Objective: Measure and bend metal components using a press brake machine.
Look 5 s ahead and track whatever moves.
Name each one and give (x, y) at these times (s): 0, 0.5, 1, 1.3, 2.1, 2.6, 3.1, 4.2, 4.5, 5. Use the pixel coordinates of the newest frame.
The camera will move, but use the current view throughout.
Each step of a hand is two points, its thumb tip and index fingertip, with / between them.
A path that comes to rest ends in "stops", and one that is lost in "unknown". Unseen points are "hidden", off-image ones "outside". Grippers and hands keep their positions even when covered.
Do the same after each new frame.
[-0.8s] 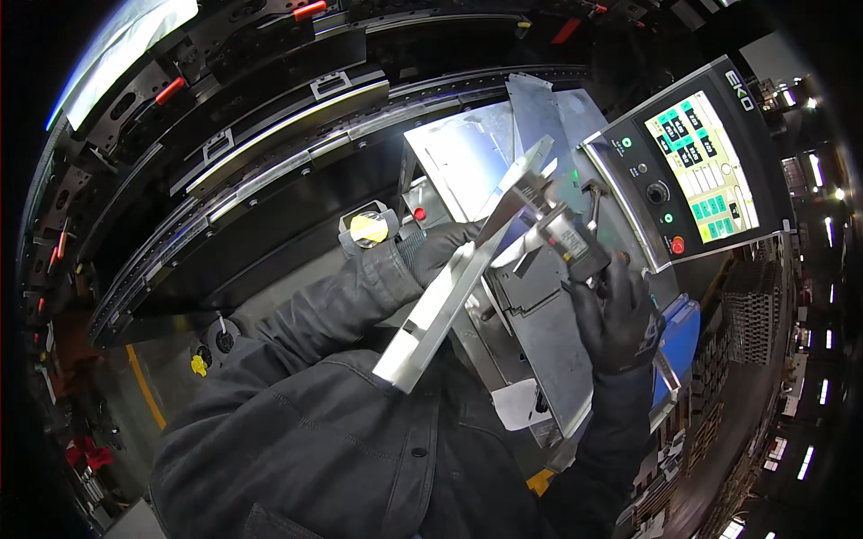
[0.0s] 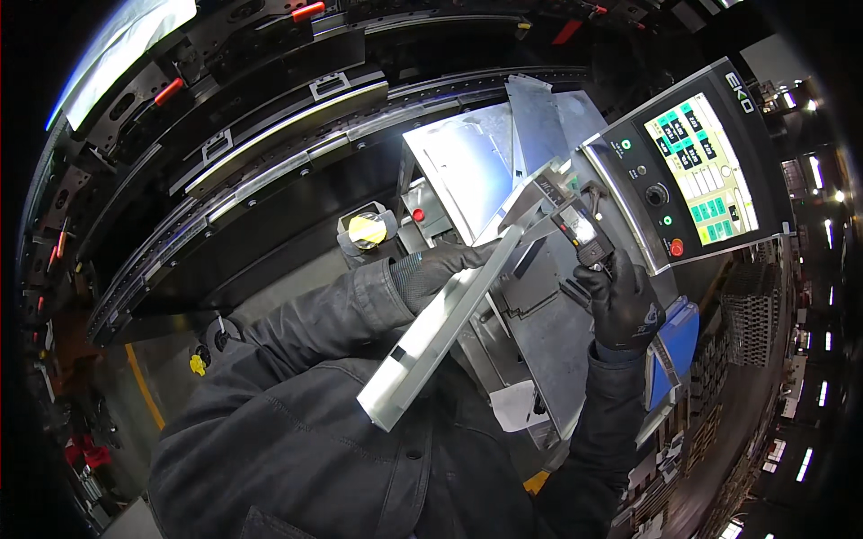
long bent sheet metal panel: (456, 299) (455, 298) (465, 280) (470, 282) (476, 286) (455, 222) (383, 228) (347, 232) (343, 234) (447, 280)
digital caliper: (576, 226) (576, 227) (620, 198) (623, 193) (624, 197) (662, 199) (619, 230) (563, 225) hidden hidden
small steel try square: (529, 256) (529, 256) (529, 256) (529, 256) (529, 256) hidden hidden hidden (569, 239) (501, 98)
left hand: (485, 249)/(494, 262) (480, 257)/(496, 264) (479, 262)/(483, 275) (470, 272)/(476, 286) (475, 276)/(489, 282) (430, 208)/(440, 206) (425, 236)/(434, 234) (310, 233)/(315, 222) (353, 221)/(357, 210) (438, 259)/(450, 248)
right hand: (586, 265)/(616, 244) (587, 262)/(616, 243) (623, 238)/(648, 214) (631, 230)/(656, 205) (630, 236)/(656, 217) (647, 236)/(658, 217) (610, 254)/(615, 239) (546, 312)/(554, 291) (567, 237)/(572, 222) (538, 120)/(541, 87)

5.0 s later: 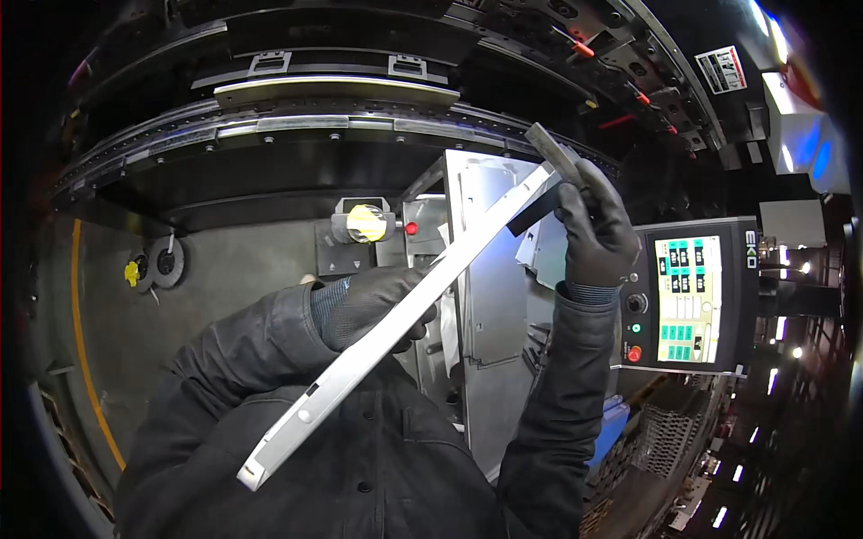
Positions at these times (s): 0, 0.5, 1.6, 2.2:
long bent sheet metal panel: (415, 307) (412, 332) (441, 320) (446, 310)
small steel try square: (553, 159) (542, 162) (477, 176) (478, 169)
left hand: (415, 283)/(431, 277) (419, 290)/(444, 298) (477, 287)/(496, 256) (418, 210)/(469, 240)
right hand: (572, 195)/(591, 167) (556, 196)/(570, 167) (510, 211)/(521, 174) (523, 208)/(535, 171)

